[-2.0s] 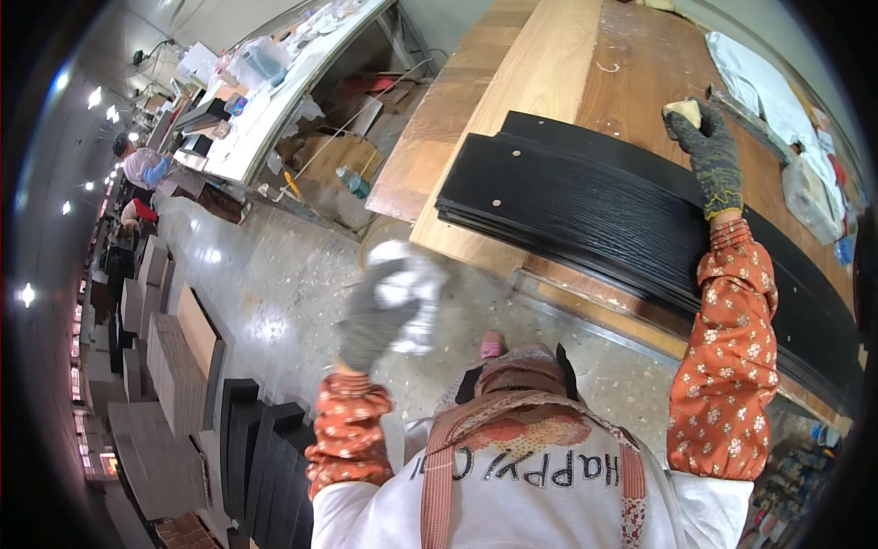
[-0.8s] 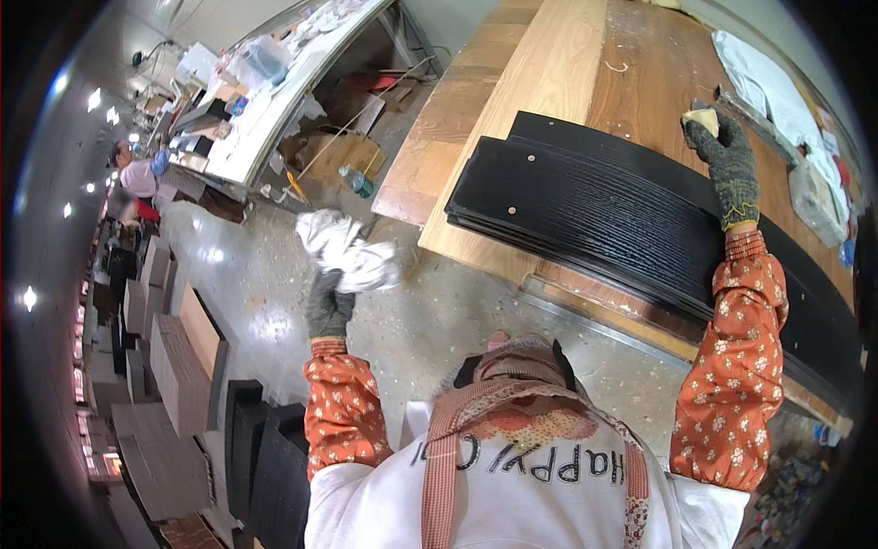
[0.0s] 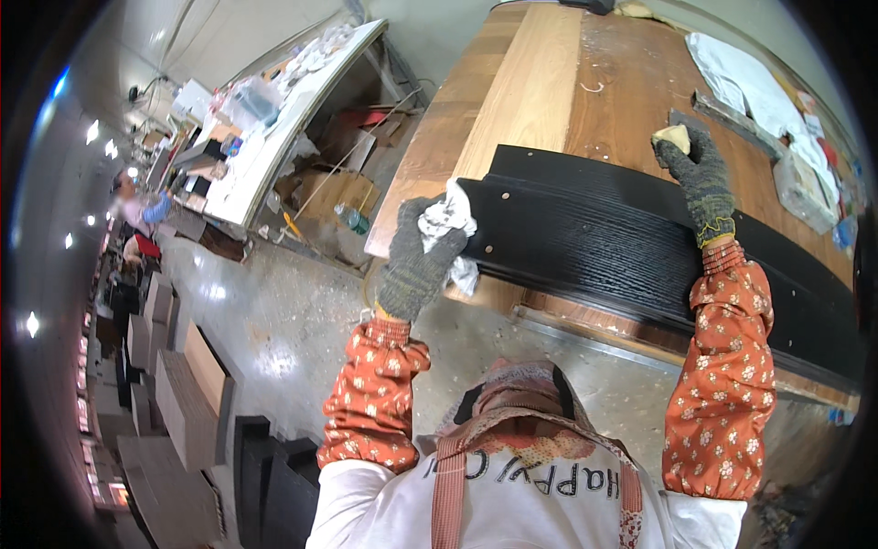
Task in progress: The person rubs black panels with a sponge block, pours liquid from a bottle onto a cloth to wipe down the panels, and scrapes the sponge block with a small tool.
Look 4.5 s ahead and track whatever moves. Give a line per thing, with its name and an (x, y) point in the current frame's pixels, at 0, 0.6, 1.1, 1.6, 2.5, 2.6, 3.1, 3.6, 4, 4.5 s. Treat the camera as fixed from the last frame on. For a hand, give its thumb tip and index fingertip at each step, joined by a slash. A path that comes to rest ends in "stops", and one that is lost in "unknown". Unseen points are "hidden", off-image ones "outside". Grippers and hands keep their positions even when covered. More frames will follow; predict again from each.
crumpled white cloth: (449, 226) (412, 204) (476, 178) (452, 211) (474, 155) (459, 203) (412, 220) (413, 239) (372, 232) (403, 238)
yellowish sponge block: (672, 139) (675, 131) (586, 143) (583, 143) (584, 140) (585, 140) (585, 142) (585, 138) stops
left hand: (461, 233)/(433, 201) (400, 196)/(389, 170) (486, 190)/(475, 156) (461, 214)/(456, 191) (479, 169)/(470, 147) (461, 211)/(456, 185) (419, 231)/(397, 201) (428, 254)/(420, 232) (421, 244)/(413, 224) (415, 242)/(404, 218)
right hand: (659, 141)/(674, 126) (664, 136)/(678, 120) (567, 154)/(596, 128) (566, 156)/(594, 128) (567, 154)/(593, 128) (569, 153)/(595, 126) (571, 154)/(594, 126) (573, 151)/(595, 123) (575, 150)/(596, 124) (583, 149)/(601, 123)

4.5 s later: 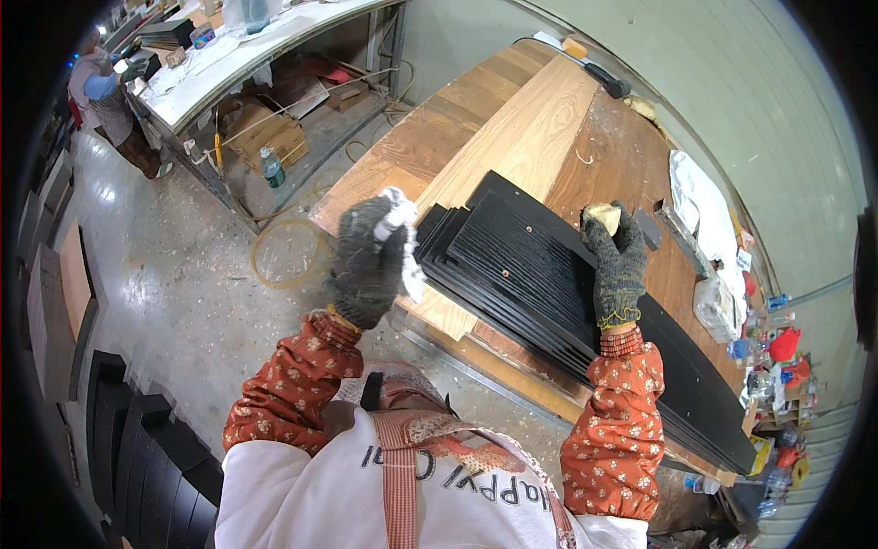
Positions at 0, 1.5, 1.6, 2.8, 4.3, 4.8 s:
crumpled white cloth: (399, 233) (438, 216) (436, 215) (453, 207) (464, 240) (570, 280)
yellowish sponge block: (601, 217) (616, 220) (617, 220) (615, 219) (624, 227) (637, 275)
left hand: (410, 243)/(412, 213) (502, 210)/(508, 190) (498, 209)/(507, 189) (509, 226)/(504, 198) (441, 284)/(476, 277) (587, 256)/(575, 263)
right hand: (594, 225)/(610, 208) (607, 221)/(624, 214) (607, 221)/(624, 213) (606, 220)/(623, 214) (614, 228)/(630, 229) (619, 282)/(658, 262)

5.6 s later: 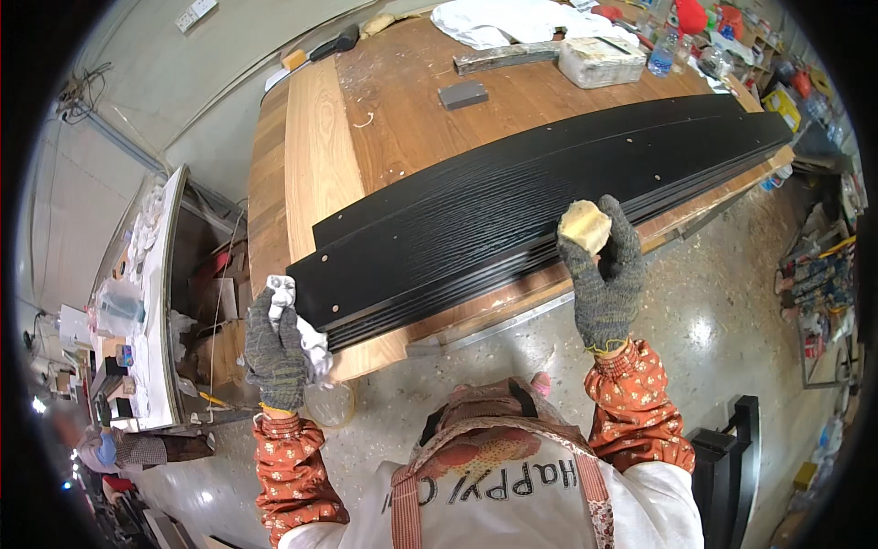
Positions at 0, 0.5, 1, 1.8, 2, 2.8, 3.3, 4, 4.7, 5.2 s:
crumpled white cloth: (299, 327) (279, 360) (257, 360) (535, 224) (602, 198) (706, 141) (750, 141) (770, 128) (788, 119) (805, 231)
yellowish sponge block: (584, 226) (319, 344) (385, 315) (692, 179) (687, 175) (760, 148) (778, 140) (790, 132) (751, 95) hidden
left hand: (287, 311)/(275, 292) (254, 344)/(248, 328) (232, 338)/(224, 325) (543, 201)/(528, 176) (608, 180)/(593, 158) (710, 135)/(690, 120) (747, 131)/(738, 116) (775, 143)/(770, 124) (796, 130)/(789, 116) (818, 238)/(818, 238)
right hand: (559, 248)/(598, 204) (350, 359)/(322, 327) (403, 326)/(385, 290) (699, 191)/(701, 159) (698, 187)/(699, 153) (759, 160)/(761, 136) (782, 147)/(784, 128) (791, 137)/(795, 124) (761, 101)/(755, 88) (707, 82)/(703, 75)

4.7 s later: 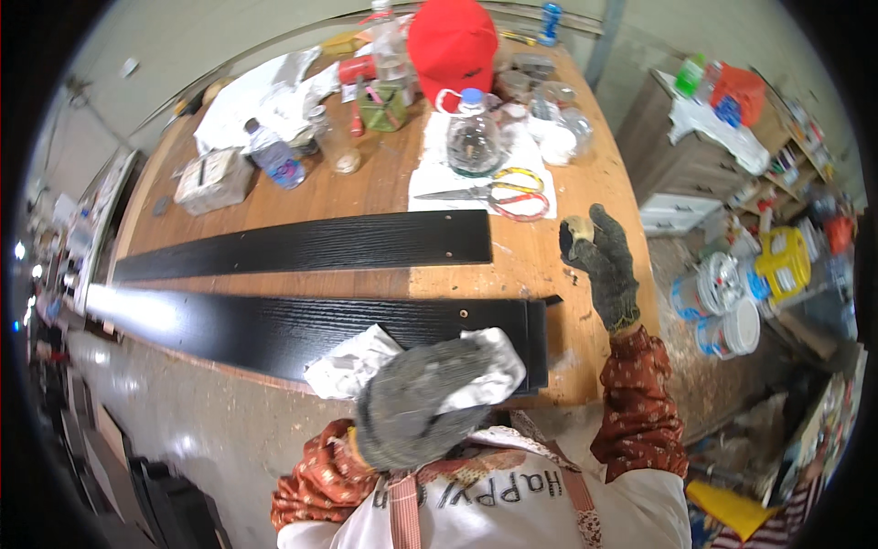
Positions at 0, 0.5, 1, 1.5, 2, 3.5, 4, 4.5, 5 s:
crumpled white cloth: (412, 364) (275, 514) (197, 398) (181, 416) (129, 323) (135, 305) (240, 368) (418, 444) (471, 461)
yellowish sponge block: (579, 228) hidden hidden hidden hidden hidden (451, 177) stops
clear plastic bottle with blue label: (276, 155) (276, 155) (276, 155) (280, 165) (143, 185) (162, 358) (203, 394) (286, 410) (345, 397)
left hand: (479, 409)/(479, 356) (250, 532)/(222, 520) (167, 413)/(159, 397) (158, 423)/(149, 421) (132, 313)/(126, 291) (168, 377)/(156, 328) (222, 438)/(212, 371) (287, 425)/(294, 391) (405, 466)/(422, 447)
right hand: (578, 250)/(593, 213) (450, 184)/(448, 171) (364, 190)/(350, 154) (276, 129)/(282, 116) (152, 107)/(145, 96) (128, 319)/(140, 288) (255, 390)/(249, 367) (440, 454)/(422, 423) (426, 433)/(397, 455)

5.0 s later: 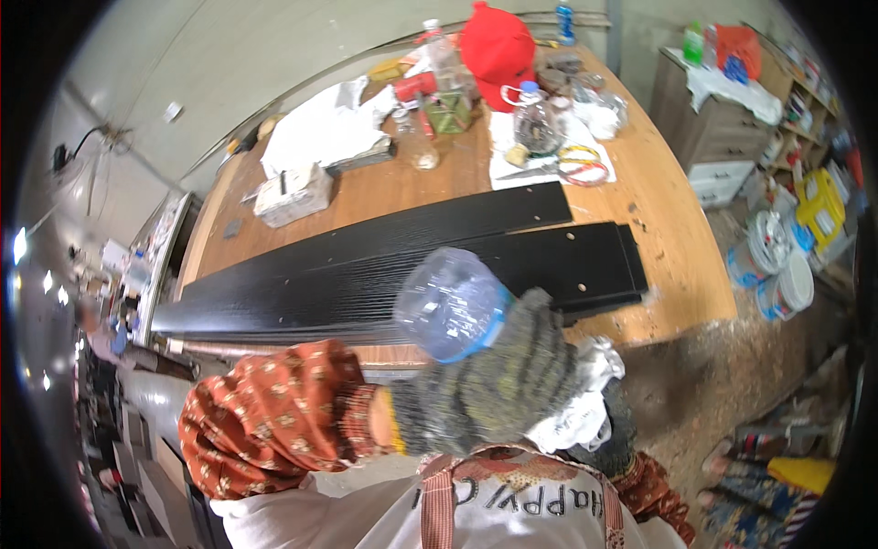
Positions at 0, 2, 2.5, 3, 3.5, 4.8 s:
crumpled white cloth: (579, 398) (350, 247) (558, 217) (463, 230) (639, 223) (582, 245)
clear plastic bottle with blue label: (466, 316) (333, 171) stops
left hand: (532, 375)/(548, 342) (274, 352)/(284, 285) (280, 355)/(279, 285) (359, 343)/(372, 264) (375, 340)/(391, 259) (386, 336)/(387, 252)
right hand: (531, 378)/(506, 406) (334, 269)/(345, 257) (523, 234)/(542, 226) (448, 243)/(472, 215) (599, 222)/(607, 212) (567, 242)/(572, 246)

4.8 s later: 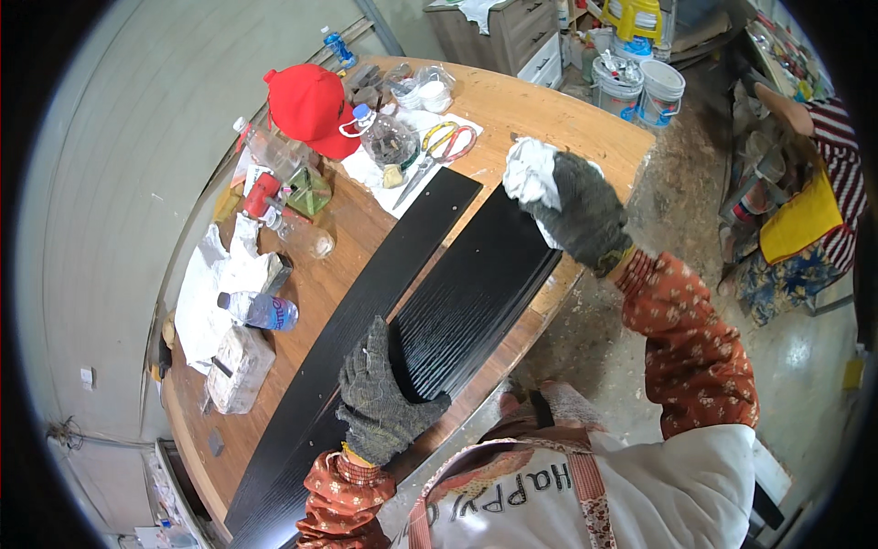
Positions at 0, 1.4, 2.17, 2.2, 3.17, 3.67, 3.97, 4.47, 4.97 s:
crumpled white cloth: (535, 178) (556, 160) (526, 162) (536, 164) (595, 183) (610, 176) (579, 69) (333, 384) (349, 335)
left hand: (441, 398)/(380, 326) (540, 274)/(491, 192) (530, 274)/(483, 200) (529, 275)/(482, 201) (541, 264)/(482, 191) (538, 259)/(480, 199) (473, 329)/(423, 309) (330, 475)/(305, 470) (340, 474)/(313, 470)
right hand: (523, 186)/(528, 187) (566, 181)/(543, 148) (539, 174)/(528, 152) (541, 175)/(534, 155) (597, 174)/(583, 164) (605, 164)/(590, 157) (590, 100)/(575, 92) (344, 401)/(320, 374) (348, 364)/(349, 339)

